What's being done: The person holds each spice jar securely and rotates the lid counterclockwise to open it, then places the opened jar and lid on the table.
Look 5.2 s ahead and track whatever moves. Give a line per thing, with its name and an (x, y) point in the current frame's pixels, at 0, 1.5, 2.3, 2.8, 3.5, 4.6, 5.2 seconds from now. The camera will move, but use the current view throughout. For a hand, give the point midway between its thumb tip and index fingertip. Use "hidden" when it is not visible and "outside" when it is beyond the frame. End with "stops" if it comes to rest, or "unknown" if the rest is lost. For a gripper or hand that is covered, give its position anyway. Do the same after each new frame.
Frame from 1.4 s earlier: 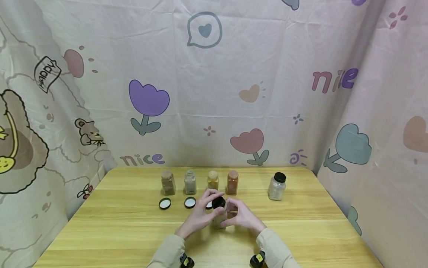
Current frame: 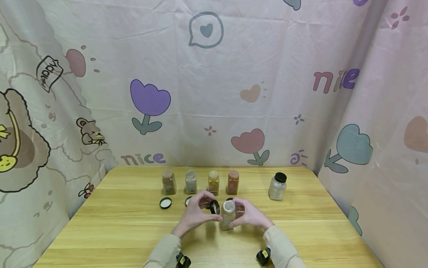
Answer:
glass jar of beige spice: (228, 215) (248, 207) (252, 193) (252, 187) (252, 183) stops
black lid with white liner: (215, 208) (227, 217) (240, 214) (246, 211) (250, 205) stops
left hand: (215, 212) (229, 223) (239, 218) (244, 212) (247, 204) (244, 204) (243, 205)
right hand: (223, 220) (245, 211) (249, 196) (249, 189) (249, 183) (252, 181) (256, 176)

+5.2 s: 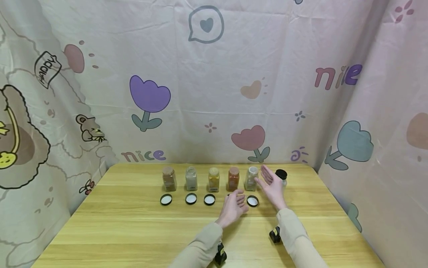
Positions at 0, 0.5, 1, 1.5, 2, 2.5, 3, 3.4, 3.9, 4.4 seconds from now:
glass jar of white seasoning: (280, 185) (280, 185) (280, 185) (277, 186) (278, 186) (279, 192) (279, 197) (277, 203) (269, 206) (260, 209)
black jar lid: (282, 174) (282, 174) (282, 174) (281, 174) (281, 174) (282, 179) (282, 185) (281, 190) (272, 195) (263, 196)
left hand: (243, 202) (242, 204) (241, 202) (243, 205) (244, 207) (240, 208) (228, 203) (217, 197) (214, 195) (213, 195)
right hand: (256, 173) (273, 168) (284, 169) (278, 176) (275, 178) (274, 184) (274, 190) (273, 199) (265, 204) (256, 206)

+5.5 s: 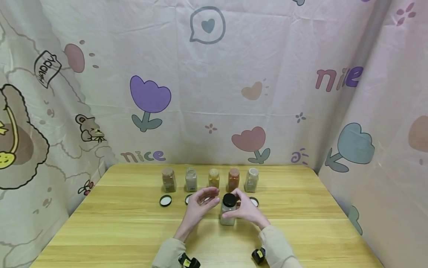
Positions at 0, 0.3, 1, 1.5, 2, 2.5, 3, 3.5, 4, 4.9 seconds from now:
left hand: (213, 197) (213, 197) (220, 200) stops

